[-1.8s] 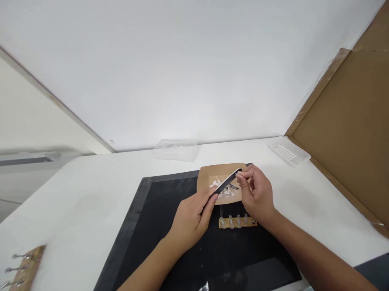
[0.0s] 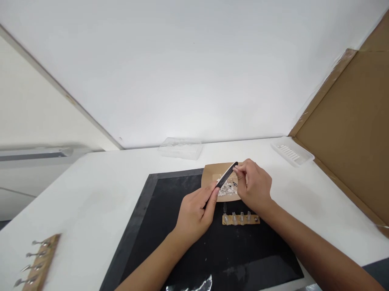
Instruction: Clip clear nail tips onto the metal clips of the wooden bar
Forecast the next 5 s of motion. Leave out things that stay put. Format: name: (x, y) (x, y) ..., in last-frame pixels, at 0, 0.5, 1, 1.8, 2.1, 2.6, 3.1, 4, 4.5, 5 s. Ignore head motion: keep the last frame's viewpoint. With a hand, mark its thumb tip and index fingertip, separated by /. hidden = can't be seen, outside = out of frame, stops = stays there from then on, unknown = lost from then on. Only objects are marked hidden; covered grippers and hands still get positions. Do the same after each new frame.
black nail file: (225, 177) (226, 178) (224, 179) (195, 166) (196, 170) (190, 184) stops
clear nail tip: (235, 168) (233, 172) (229, 178) (245, 168) (241, 171) (227, 192) (227, 199) (230, 202) (257, 215) (258, 216)
left hand: (216, 191)/(222, 186) (218, 192)/(224, 186) (217, 192)/(223, 186) (190, 175)/(189, 172) (189, 177)/(189, 178) (210, 189)/(210, 197) (225, 200)/(227, 198) (227, 205)/(227, 214) (231, 215)/(235, 215) (230, 212)/(239, 206)
right hand: (235, 172)/(235, 180) (236, 172)/(237, 180) (234, 173)/(237, 182) (247, 169)/(249, 174) (243, 172)/(246, 177) (230, 191)/(236, 200) (229, 201)/(236, 212) (230, 213)/(231, 201) (253, 229)/(256, 214) (255, 228)/(257, 212)

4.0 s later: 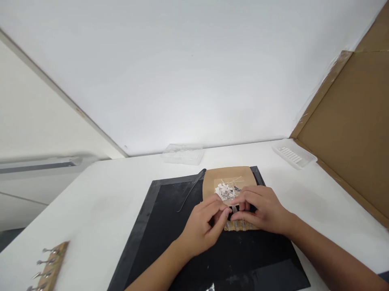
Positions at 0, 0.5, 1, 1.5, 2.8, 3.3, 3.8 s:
clear nail tip: (231, 207) (259, 220) stops
left hand: (228, 210)/(228, 219) (232, 220)/(237, 221) (231, 217)/(240, 211) (230, 215)/(238, 209) (227, 213)/(234, 209) (228, 212)/(233, 211) (226, 212)/(222, 219)
right hand: (230, 219)/(232, 207) (256, 234)/(258, 219) (258, 233)/(259, 217) (257, 233)/(258, 219) (258, 226)/(266, 232) (259, 224)/(267, 231) (256, 237)/(261, 211)

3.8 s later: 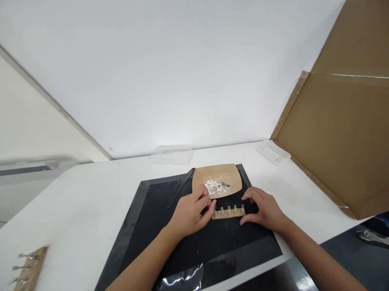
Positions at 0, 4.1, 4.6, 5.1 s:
left hand: (212, 201)/(209, 208) (217, 214)/(217, 206) (217, 213)/(214, 209) (214, 210)/(211, 211)

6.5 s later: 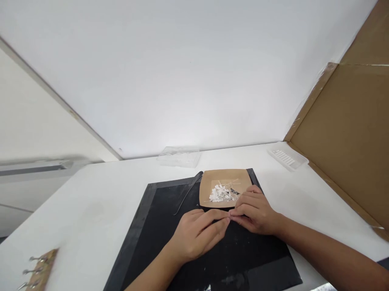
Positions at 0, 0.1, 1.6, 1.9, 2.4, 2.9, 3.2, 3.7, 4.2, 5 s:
clear nail tip: (230, 214) (231, 214) (230, 213) (228, 213) (230, 211) (236, 203) (235, 205) (239, 195) (236, 195) (244, 185)
left hand: (224, 223)/(227, 222) (225, 221)/(230, 218) (224, 217)/(231, 214) (224, 217)/(228, 216) (225, 216)/(230, 213) (227, 227)/(238, 225) (227, 224)/(234, 222) (204, 195)/(212, 190) (212, 200)/(217, 195) (189, 188)/(182, 169)
right hand: (231, 215)/(235, 215) (231, 215)/(236, 217) (233, 213)/(235, 213) (231, 216)/(234, 216) (232, 213)/(236, 214) (240, 203)/(241, 206) (238, 205)/(240, 208) (242, 194)/(243, 197) (241, 197)/(242, 200) (246, 187)/(248, 189)

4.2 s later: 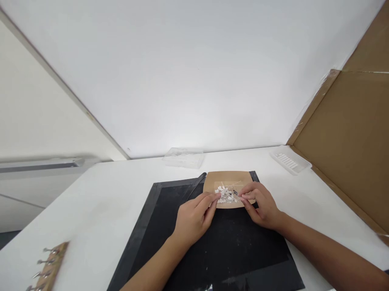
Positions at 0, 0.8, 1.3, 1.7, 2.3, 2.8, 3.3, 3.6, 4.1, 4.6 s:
wooden bar with metal clips: (50, 269) (50, 269) (50, 269) (41, 285) (149, 221) (252, 230) (246, 231) stops
clear nail tip: (239, 196) (247, 187) (246, 191) (244, 197) (246, 196) (253, 188) (249, 190) (248, 193) (244, 195) (243, 199)
left hand: (215, 200)/(221, 195) (194, 187)/(188, 169) (63, 274)/outside (57, 288)/outside (130, 251)/(132, 240) (240, 235)/(242, 221) (235, 238)/(233, 228) (238, 239)/(237, 229) (238, 231)/(240, 230) (237, 231)/(240, 233)
right hand: (244, 199)/(245, 201) (249, 189)/(251, 190) (248, 193)/(251, 194) (247, 198)/(250, 201) (249, 198)/(252, 200) (254, 190)/(257, 192) (252, 193)/(254, 193) (250, 194)/(251, 195) (247, 196)/(247, 196) (245, 201)/(247, 202)

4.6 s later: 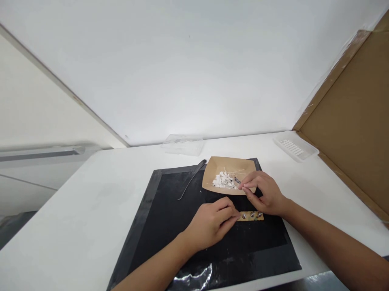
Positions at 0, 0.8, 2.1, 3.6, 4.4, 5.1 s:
left hand: (236, 217)/(239, 219) (234, 216)/(234, 214) (231, 216)/(226, 217) (243, 217)/(245, 214) (240, 214)/(237, 214) (239, 213)/(241, 214)

